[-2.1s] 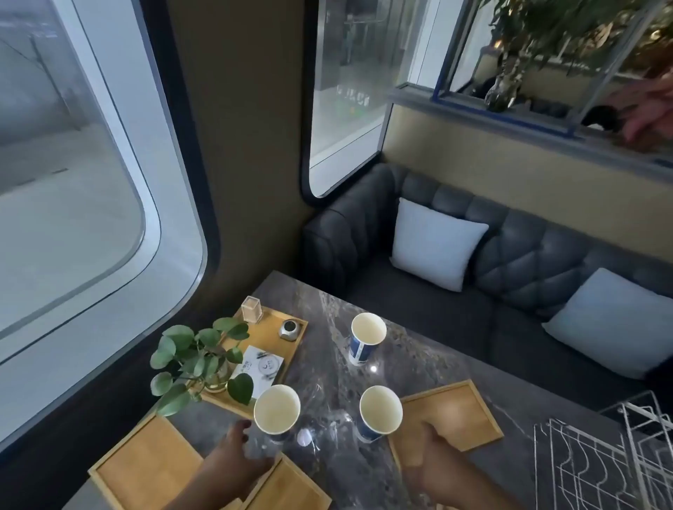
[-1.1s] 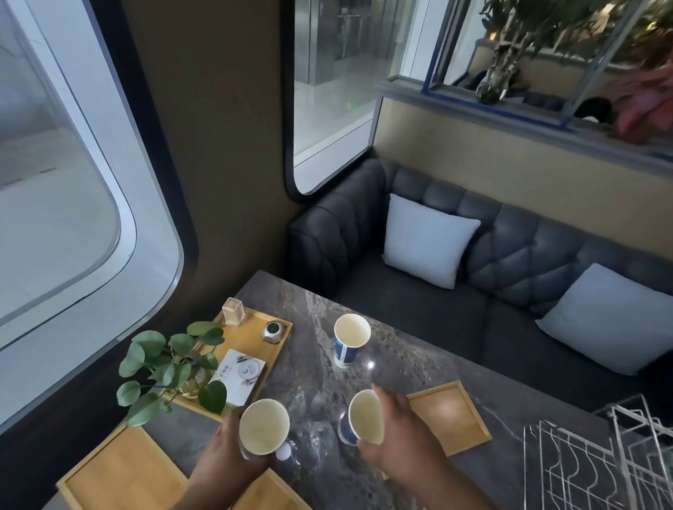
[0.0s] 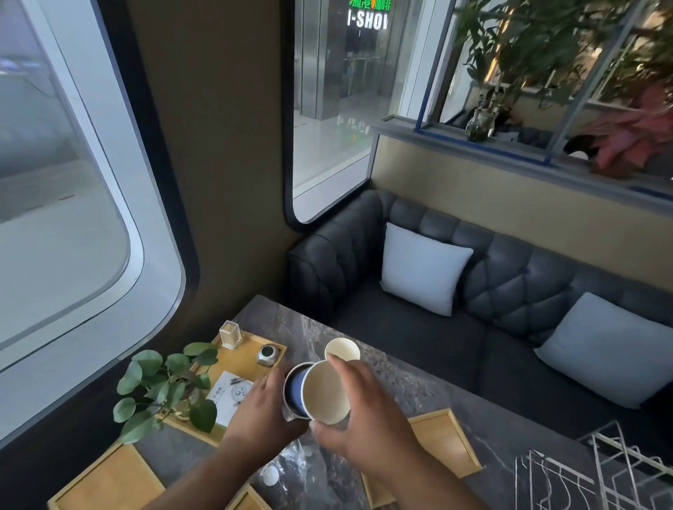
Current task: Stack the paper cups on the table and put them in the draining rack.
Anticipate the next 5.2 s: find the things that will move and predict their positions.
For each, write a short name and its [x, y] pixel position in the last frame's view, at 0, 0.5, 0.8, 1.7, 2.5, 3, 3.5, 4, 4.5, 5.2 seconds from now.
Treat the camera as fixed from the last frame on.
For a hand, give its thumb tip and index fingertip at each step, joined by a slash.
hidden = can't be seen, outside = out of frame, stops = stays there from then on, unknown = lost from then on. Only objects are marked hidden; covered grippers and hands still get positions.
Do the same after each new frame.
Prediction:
blue and white paper cup: [292, 400] [291, 379] [289, 379] [338, 358] [452, 402] [545, 460] outside outside outside outside
blue and white paper cup: [314, 392] [293, 373] [291, 373] [342, 352] [467, 394] [566, 453] outside outside outside outside
blue and white paper cup: [342, 352] [335, 356] [335, 360] [390, 320] [469, 384] [563, 442] outside outside outside outside
left hand: [312, 425]/[300, 371] [294, 398]/[278, 353] [292, 396]/[278, 354] [343, 376]/[328, 333] [472, 430]/[460, 361] [573, 499]/[560, 423] outside outside outside outside
right hand: [310, 422]/[328, 350] [321, 358]/[337, 331] [325, 367]/[343, 328] [391, 345]/[420, 286] [467, 427]/[491, 346] [566, 491]/[600, 409] outside outside outside outside

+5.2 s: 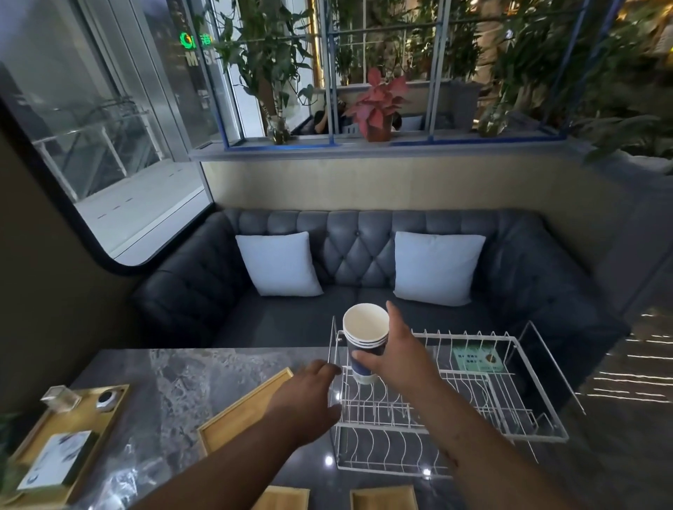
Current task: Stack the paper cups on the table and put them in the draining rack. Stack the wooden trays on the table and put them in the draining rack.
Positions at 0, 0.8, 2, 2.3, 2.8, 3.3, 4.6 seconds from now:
rectangular wooden tray: [384, 499] [384, 499] [384, 499] [384, 499] outside outside outside
left hand: [342, 403]/[340, 365] [294, 447]/[289, 433] outside outside outside/[376, 508] outside/[372, 499] [276, 500]/[288, 480]
right hand: [353, 354]/[389, 304] [396, 449]/[404, 451] outside outside outside outside outside

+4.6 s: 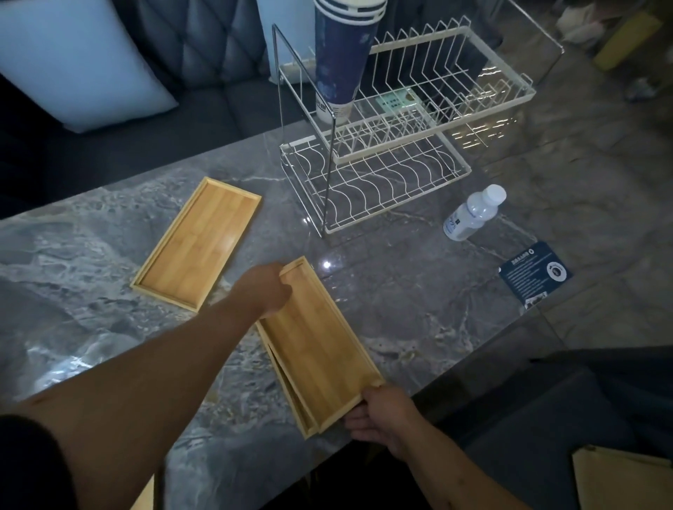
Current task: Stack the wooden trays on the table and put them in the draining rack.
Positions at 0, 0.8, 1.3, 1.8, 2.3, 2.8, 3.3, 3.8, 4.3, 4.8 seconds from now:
rectangular wooden tray: [321, 343] [301, 290] [315, 281] [305, 296] [300, 303] [294, 308] [287, 311] [290, 319] stops
rectangular wooden tray: [199, 243] [199, 243] [199, 243] [199, 243] [199, 243] [199, 243] [199, 243] [199, 243] [199, 243] [186, 263]
left hand: [284, 284]/[283, 267] [244, 321]/[225, 312] [260, 308]/[249, 312] [230, 326]/[222, 321] [222, 324]/[222, 323] [216, 331]/[217, 327] [214, 334]/[212, 343] [181, 316]/[178, 332] [166, 297]/[165, 318] [130, 312]/[129, 312]
right hand: [365, 388]/[354, 404] [359, 286]/[355, 291] [357, 282]/[363, 282] [363, 280]/[360, 276] [363, 280]/[362, 284] [354, 280]/[358, 286] [353, 278]/[350, 270] [308, 301]/[321, 297] [244, 258]/[249, 252] [227, 232]/[230, 209]

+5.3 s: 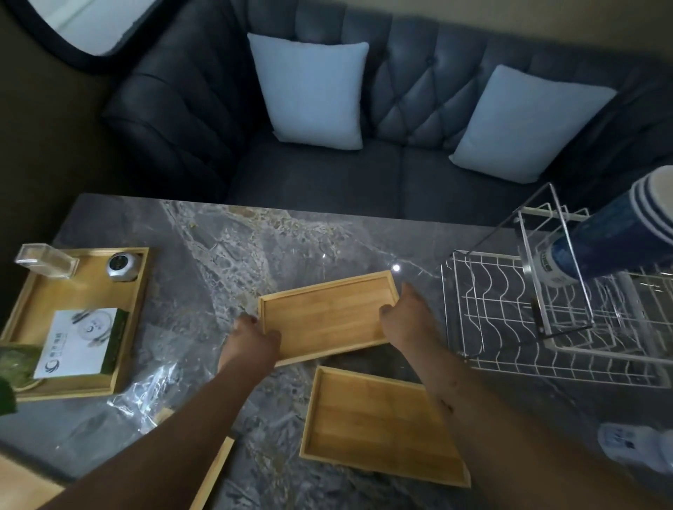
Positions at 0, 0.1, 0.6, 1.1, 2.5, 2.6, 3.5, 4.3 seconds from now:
rectangular wooden tray: [329, 318] [330, 320] [349, 395] [397, 435] [385, 439] stops
rectangular wooden tray: [205, 463] [205, 463] [205, 463] [205, 463] [205, 463] [205, 463] outside [148, 501]
left hand: [271, 330]/[256, 322] [269, 335]/[260, 327] [267, 383]/[266, 373] [313, 405]/[310, 402] [246, 463]/[228, 463] [216, 484]/[197, 480] outside outside
right hand: [390, 305]/[394, 296] [397, 311]/[398, 302] [438, 402]/[432, 382] [483, 443]/[478, 430] [383, 464]/[390, 434] [337, 466]/[344, 432] [167, 475]/[179, 439] [235, 423]/[231, 404]

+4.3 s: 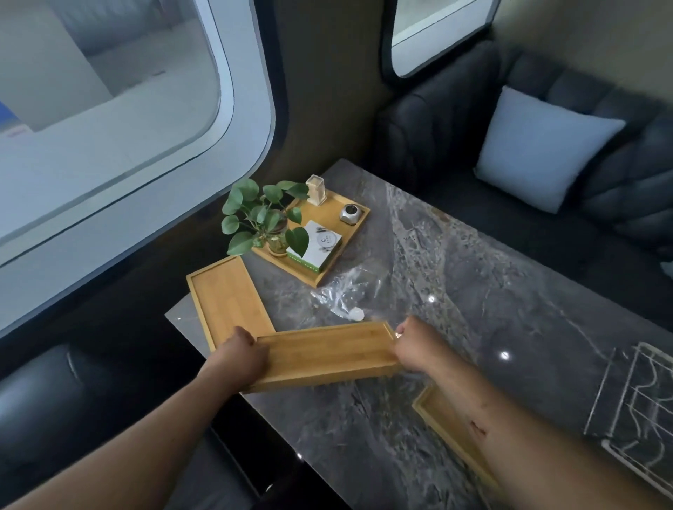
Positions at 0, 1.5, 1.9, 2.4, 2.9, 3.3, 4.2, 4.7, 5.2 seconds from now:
rectangular wooden tray: [321, 355] [501, 430] [499, 438] [486, 428] [480, 421] [481, 399] stops
rectangular wooden tray: [229, 303] [229, 303] [229, 303] [229, 303] [229, 303] [229, 303] [229, 303] [265, 338] [275, 339]
left hand: [264, 340]/[251, 339] [444, 359]/[448, 353] [448, 371]/[442, 360] [446, 378]/[429, 370] [435, 357]/[418, 375] [389, 358]/[372, 357] [275, 334]/[272, 339] [222, 320]/[213, 303] [231, 310]/[220, 317]
right hand: [401, 343]/[398, 332] [590, 502]/[591, 489] [581, 506]/[592, 502] [561, 473]/[553, 483] [559, 470]/[593, 460] [489, 423]/[492, 412] [304, 342]/[307, 337] [315, 348]/[314, 349] [316, 342]/[320, 340]

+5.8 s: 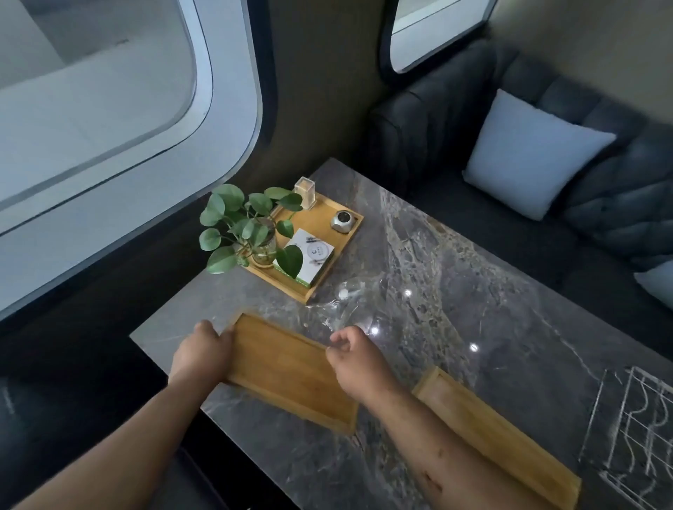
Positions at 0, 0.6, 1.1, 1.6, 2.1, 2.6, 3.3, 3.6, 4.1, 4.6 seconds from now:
rectangular wooden tray: [290, 371] [331, 358] [435, 393] [503, 452] [518, 469] [515, 467] [506, 462] [499, 448] [505, 446] [488, 423]
clear plastic wrapper: [349, 305] [362, 261] stops
left hand: [224, 324]/[208, 339] [255, 321]/[245, 343] [364, 333]/[349, 338] [430, 376]/[411, 385] [446, 387]/[431, 391] [445, 385]/[430, 388] [457, 398]/[431, 390] [460, 392]/[436, 386] [474, 404]/[461, 407] [447, 373]/[439, 377]
right hand: [332, 349]/[329, 339] [407, 366]/[414, 352] [511, 420]/[507, 410] [592, 503]/[583, 480] outside/[593, 506] outside [564, 504]/outside [560, 501]/[554, 505] [563, 487]/[541, 486] [541, 460]/[521, 453]

